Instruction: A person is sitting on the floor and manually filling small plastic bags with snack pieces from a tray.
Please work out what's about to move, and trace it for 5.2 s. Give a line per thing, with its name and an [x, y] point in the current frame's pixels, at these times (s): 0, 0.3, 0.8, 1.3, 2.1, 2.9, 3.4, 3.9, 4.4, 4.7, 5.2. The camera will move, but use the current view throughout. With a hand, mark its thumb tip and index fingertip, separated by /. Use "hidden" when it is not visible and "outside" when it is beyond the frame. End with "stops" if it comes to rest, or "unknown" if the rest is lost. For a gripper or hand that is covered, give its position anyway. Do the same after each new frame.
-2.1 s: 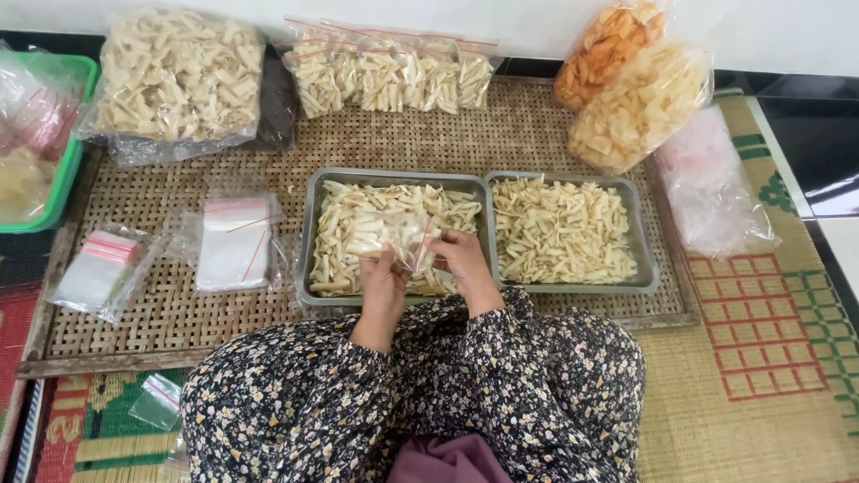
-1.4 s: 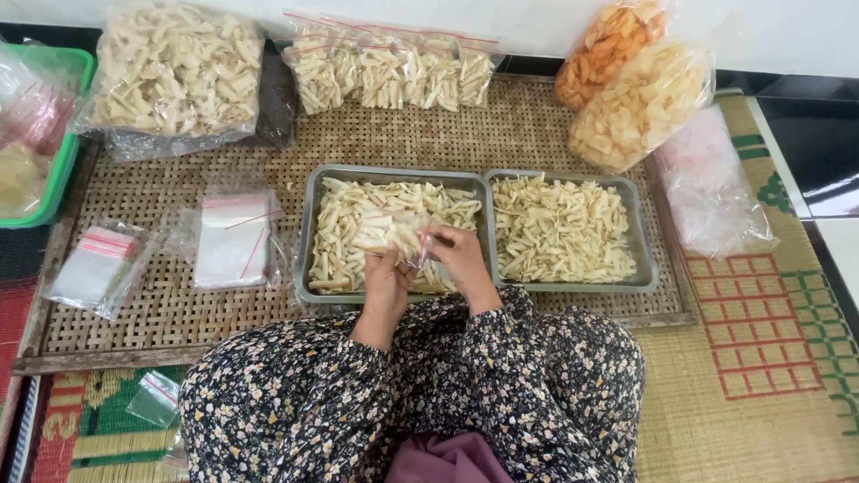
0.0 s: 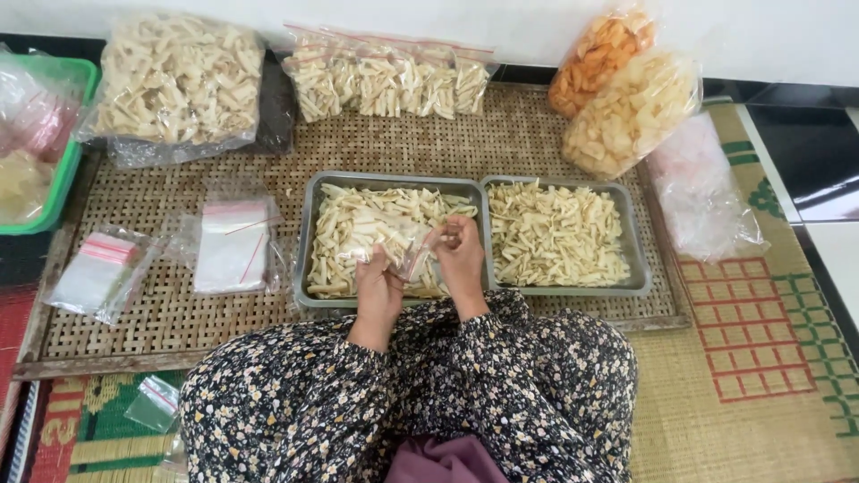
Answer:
small clear zip bag of snack sticks: [387, 243] [380, 241] [377, 215] [363, 231] [384, 231] [378, 226] [376, 230] [377, 233] [389, 235] stops
left hand: [374, 254]/[371, 249] [367, 252]/[367, 245] [350, 222]/[370, 226] [353, 235]/[354, 250] [373, 242]/[375, 235] [362, 239]/[369, 248] [361, 246]/[373, 243] [366, 247]/[373, 241] [376, 247]/[379, 240] stops
right hand: [431, 233]/[444, 219] [419, 285]/[430, 268] [431, 251]/[424, 250] [434, 221]/[437, 217] [419, 225]/[414, 211] [437, 285]/[447, 285] [444, 240]/[446, 231] [439, 260]/[436, 256] [427, 249]/[425, 242] [430, 251]/[428, 245] [428, 234]/[430, 222]

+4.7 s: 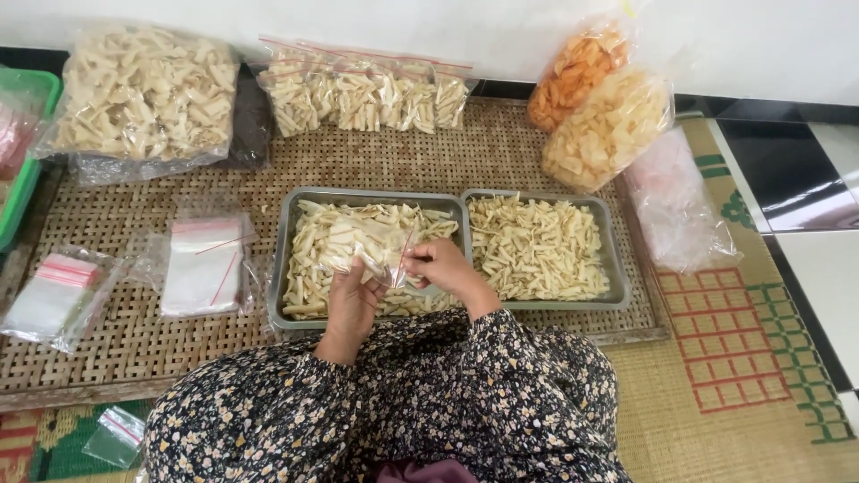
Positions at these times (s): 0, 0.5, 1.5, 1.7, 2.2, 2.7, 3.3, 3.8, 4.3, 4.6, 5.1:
small clear zip bag of snack sticks: [369, 248] [369, 250] [359, 252] [355, 248] [356, 248] [359, 250] [358, 251] [353, 252] [349, 251] [359, 253] [364, 251]
right hand: [406, 265]/[404, 259] [403, 248]/[405, 236] [405, 293]/[412, 299] [393, 306]/[400, 291] [415, 270]/[412, 265] [397, 250]/[402, 241] [409, 237]/[420, 238] [406, 297]/[409, 287] [407, 253]/[412, 249] [404, 258]/[405, 254] [396, 252]/[406, 240]

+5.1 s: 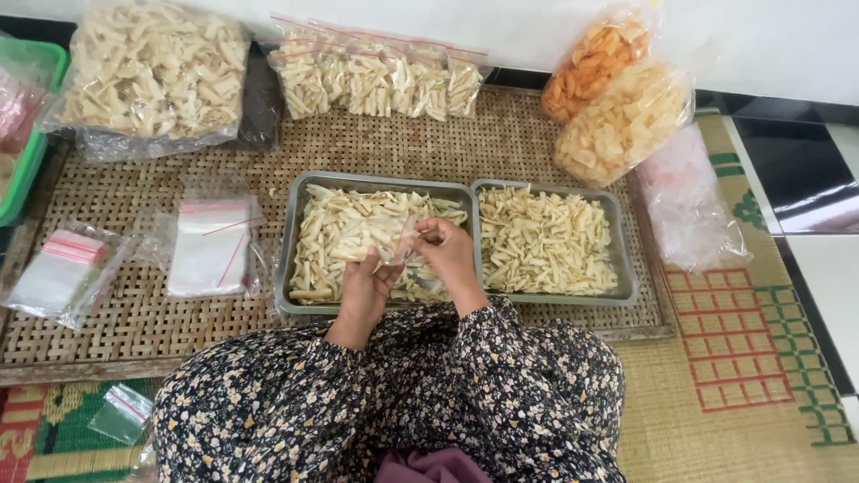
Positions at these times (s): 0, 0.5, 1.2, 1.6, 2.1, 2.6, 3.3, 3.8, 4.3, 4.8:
right hand: [409, 241]/[418, 229] [416, 237]/[421, 227] [401, 294]/[415, 268] [415, 270]/[414, 268] [414, 236]/[417, 232] [414, 237]/[418, 230] [391, 282]/[402, 267] [412, 286]/[411, 279] [415, 237]/[418, 230] [402, 249]/[403, 236]

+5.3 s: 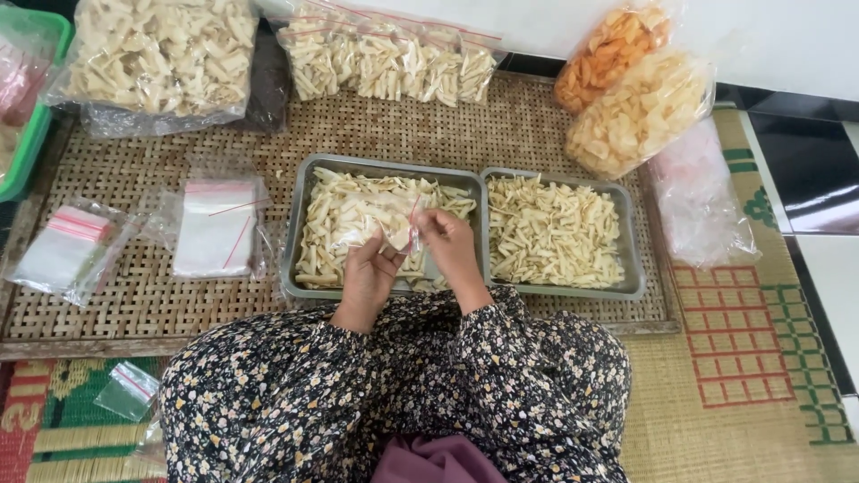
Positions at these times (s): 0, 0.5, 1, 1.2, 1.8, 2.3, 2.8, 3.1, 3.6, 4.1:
small clear zip bag of snack sticks: [380, 221] [434, 200] [431, 223] [430, 216] [389, 186] [376, 179] [391, 188] [403, 197] [427, 209] [411, 210]
pale snack sticks: hidden hidden hidden hidden hidden hidden hidden [495, 165] [463, 162] [444, 186]
left hand: [376, 235]/[376, 233] [393, 221]/[397, 212] [421, 264]/[416, 241] [424, 250]/[416, 231] [384, 211]/[379, 195] [378, 210]/[358, 190] [381, 215]/[369, 195] [390, 220]/[384, 204] [411, 237]/[407, 218] [407, 230]/[402, 212]
right hand: [420, 218]/[414, 222] [470, 159]/[462, 165] [448, 204]/[456, 197] [461, 190]/[461, 188] [433, 252]/[430, 226] [439, 234]/[434, 230] [441, 225]/[439, 217] [501, 164]/[499, 158] [467, 163]/[468, 157] [436, 192]/[437, 190]

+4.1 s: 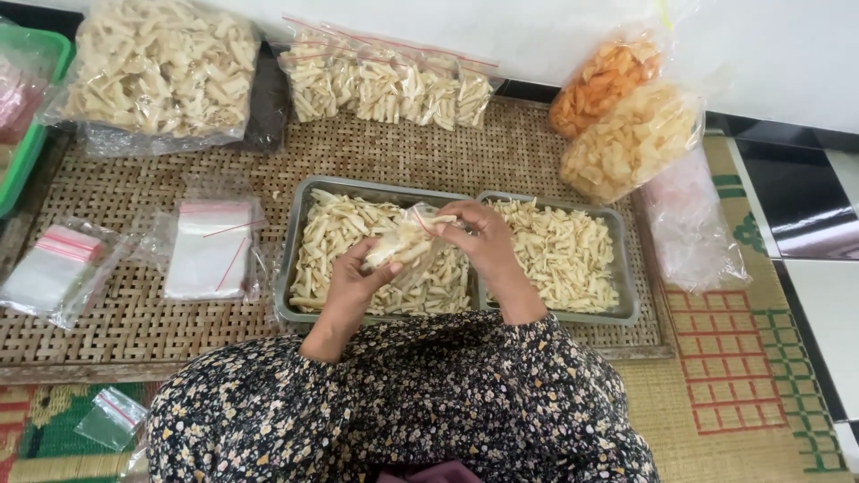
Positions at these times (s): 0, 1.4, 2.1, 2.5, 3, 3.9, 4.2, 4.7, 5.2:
small clear zip bag of snack sticks: [407, 243] [421, 255] [419, 255] [420, 256] [402, 239] [392, 249] [390, 249] [380, 238] [379, 241]
left hand: [403, 263]/[398, 244] [417, 284]/[416, 241] [413, 282]/[410, 250] [415, 279]/[411, 252] [397, 255]/[385, 240] [383, 251]/[386, 246] [388, 256]/[387, 246] [347, 244]/[355, 248] [343, 251]/[350, 255]
right hand: [433, 225]/[434, 223] [447, 235]/[446, 241] [438, 243]/[441, 241] [439, 238]/[438, 237] [431, 235]/[436, 229] [421, 237]/[427, 225] [423, 233]/[430, 223] [425, 275]/[409, 256] [423, 258]/[420, 257]

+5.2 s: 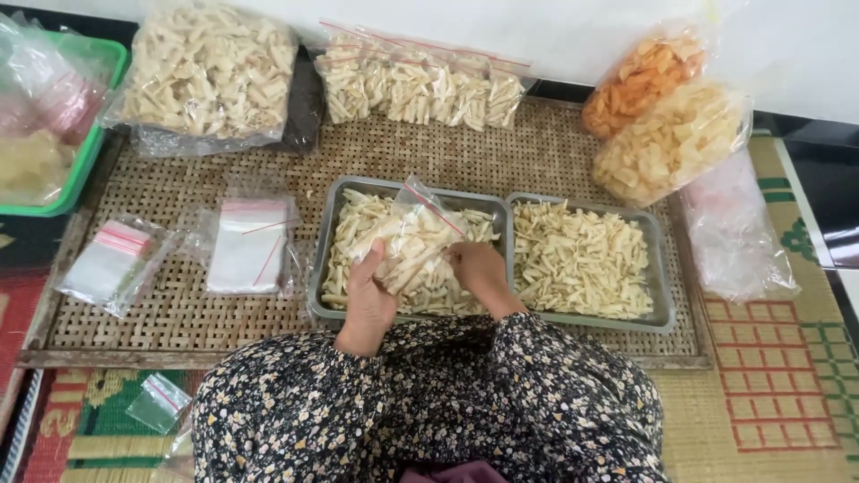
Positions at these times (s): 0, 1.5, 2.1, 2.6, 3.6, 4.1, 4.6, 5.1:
small clear zip bag of snack sticks: [409, 237] [420, 246] [430, 243] [417, 226] [419, 235] [428, 245] stops
thin pale snack stick: hidden hidden hidden hidden hidden [490, 206] [486, 200] [473, 219]
left hand: [375, 247]/[381, 251] [407, 236]/[398, 251] [401, 240]/[399, 243] [394, 248]/[403, 235] [387, 241]/[391, 249] [404, 245]/[396, 253] [395, 246]/[400, 245] [403, 243]/[401, 251]
right hand: [453, 255]/[449, 254] [459, 240]/[458, 232] [479, 219]/[470, 213] [445, 289]/[444, 262] [462, 246]/[467, 218] [463, 212]/[487, 199] [496, 197]/[491, 192] [472, 223]/[483, 217]

